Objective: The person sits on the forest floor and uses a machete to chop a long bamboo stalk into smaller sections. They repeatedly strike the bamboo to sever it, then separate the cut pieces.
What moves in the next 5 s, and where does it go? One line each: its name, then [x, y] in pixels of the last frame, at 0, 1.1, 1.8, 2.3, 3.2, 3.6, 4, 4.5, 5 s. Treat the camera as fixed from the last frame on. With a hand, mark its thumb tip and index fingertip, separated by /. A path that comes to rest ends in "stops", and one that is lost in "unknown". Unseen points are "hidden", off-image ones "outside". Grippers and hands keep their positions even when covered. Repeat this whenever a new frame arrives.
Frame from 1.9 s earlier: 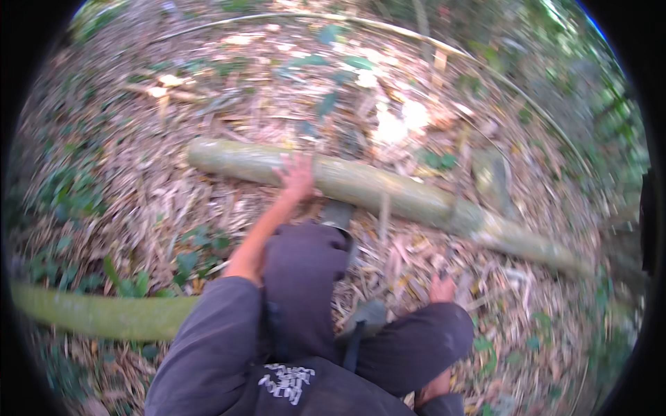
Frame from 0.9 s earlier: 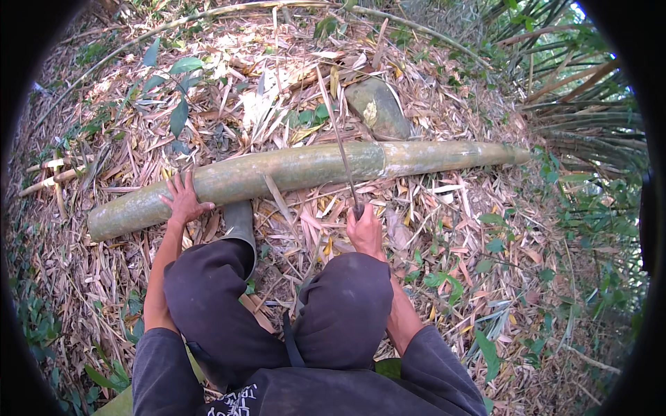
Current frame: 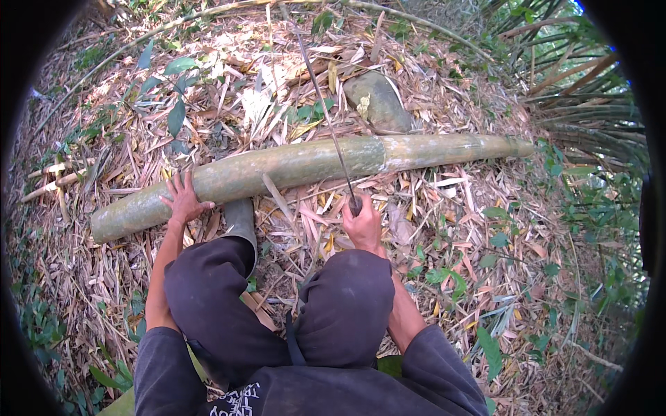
machete with wooden handle: [329, 123] [385, 149] [358, 159] [360, 168] [357, 163] [452, 128] [400, 143] [349, 158] [348, 169]
right hand: [348, 205]/[356, 199] [367, 192]/[367, 197] [363, 214]/[364, 218] [362, 213]/[365, 220] [367, 206]/[368, 213] [393, 174]/[390, 177] [386, 187]/[385, 194] [354, 216]/[360, 217] [358, 217]/[366, 212]

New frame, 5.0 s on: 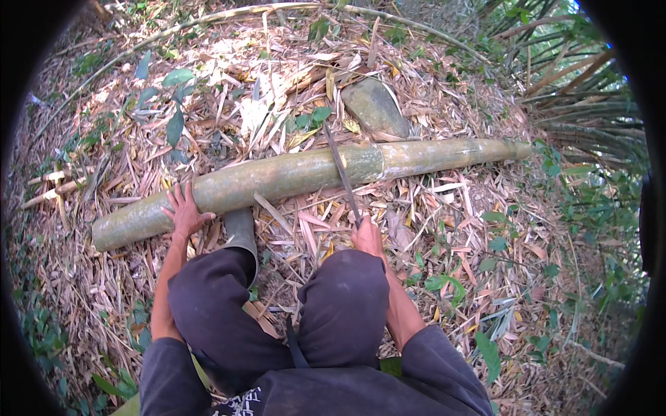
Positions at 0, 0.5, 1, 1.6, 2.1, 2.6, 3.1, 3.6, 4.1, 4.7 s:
machete with wooden handle: [344, 179] [347, 180] [345, 180] [448, 123] [423, 113] [383, 130] [353, 160] [343, 174] [346, 179] [338, 175]
right hand: [355, 226]/[363, 221] [357, 227]/[362, 224] [359, 230]/[363, 224] [389, 168]/[389, 172] [383, 167]/[386, 169] [372, 187]/[376, 191] [362, 210]/[365, 211] [357, 217]/[363, 211] [359, 213]/[366, 208] [348, 215]/[354, 213]

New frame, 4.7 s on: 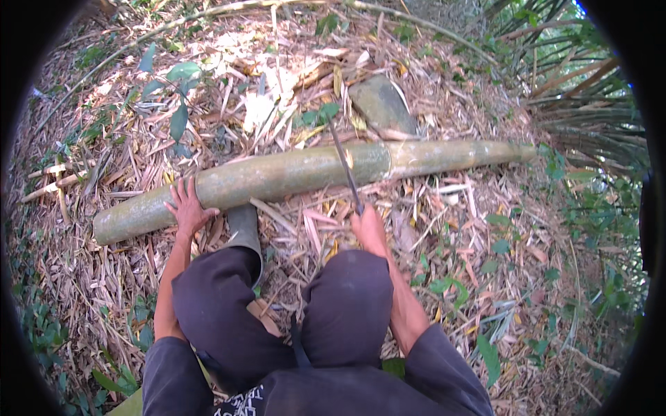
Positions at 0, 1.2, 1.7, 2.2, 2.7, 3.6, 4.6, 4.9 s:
machete with wooden handle: [347, 172] [356, 162] [356, 178] [363, 182] [367, 179] [357, 150] [361, 173] [399, 137]
right hand: [356, 213]/[362, 211] [361, 206]/[360, 213] [362, 214]/[369, 209] [362, 215]/[371, 213] [364, 209]/[371, 207] [356, 205]/[363, 205] [367, 221]/[371, 221] [379, 198]/[383, 201]

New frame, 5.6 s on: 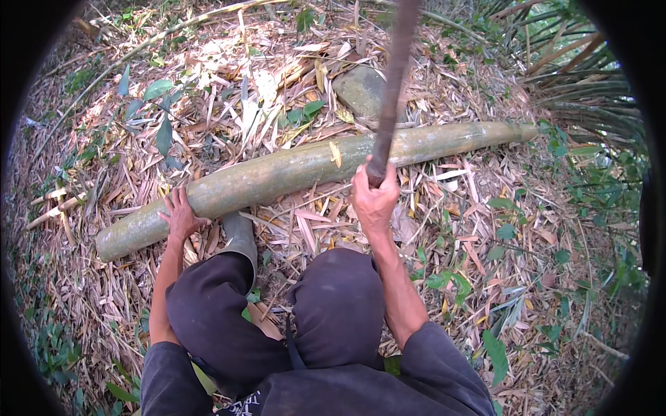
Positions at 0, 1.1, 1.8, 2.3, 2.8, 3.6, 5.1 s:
machete with wooden handle: [393, 88] [360, 100] [348, 172] [427, 96] [366, 130] [428, 104] [362, 124]
right hand: [359, 167]/[365, 164] [346, 177]/[352, 177] [345, 207]/[353, 205] [368, 167]/[372, 166] [359, 193]/[363, 197] [364, 177]/[367, 178] [358, 190]/[361, 191]

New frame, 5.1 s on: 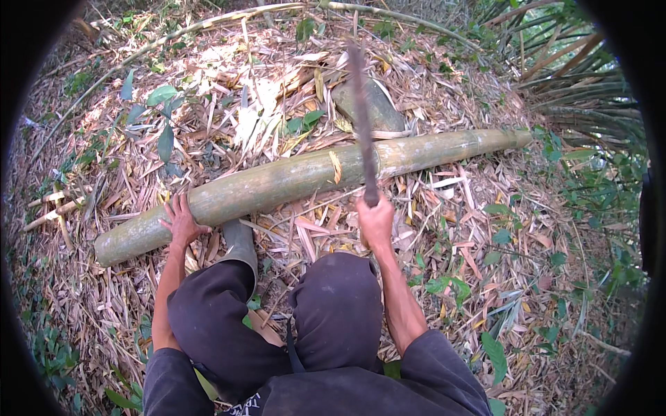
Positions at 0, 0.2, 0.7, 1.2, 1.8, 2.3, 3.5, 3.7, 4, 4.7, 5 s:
machete with wooden handle: [364, 133] [391, 128] [439, 107] [384, 110] [355, 92] [329, 122] [378, 88] [394, 113] [341, 137] [379, 66] [337, 173]
right hand: [360, 198]/[363, 199] [360, 199]/[364, 202] [371, 174]/[373, 176] [363, 183]/[367, 186] [354, 172]/[360, 173] [348, 179]/[354, 176] [370, 157]/[373, 162] [368, 175]/[370, 177] [354, 191]/[355, 190] [361, 143]/[367, 144] [364, 211]/[368, 210]

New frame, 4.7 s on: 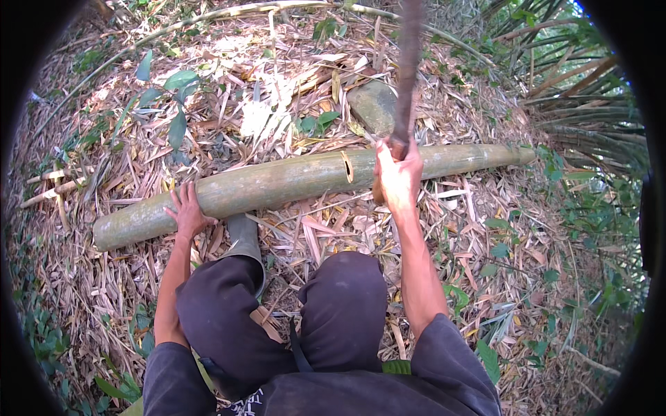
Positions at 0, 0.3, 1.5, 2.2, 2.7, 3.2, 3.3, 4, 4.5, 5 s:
thick green bamboo section: hidden hidden [316, 183] [278, 189] [304, 185] [304, 187] [304, 186] [299, 173] [311, 183] [315, 183]
machete with wooden handle: [408, 78] [351, 176] [398, 242] [378, 231] [378, 231] [378, 231] [378, 231] [378, 231] [378, 231] [376, 242]
right hand: [378, 149]/[383, 151] [370, 215]/[374, 215] [361, 269]/[367, 272] [362, 254]/[368, 261] [318, 222]/[317, 229] [292, 180]/[282, 197] [293, 181]/[284, 196] [291, 202]/[277, 192] [354, 246]/[354, 241] [351, 282]/[377, 267]

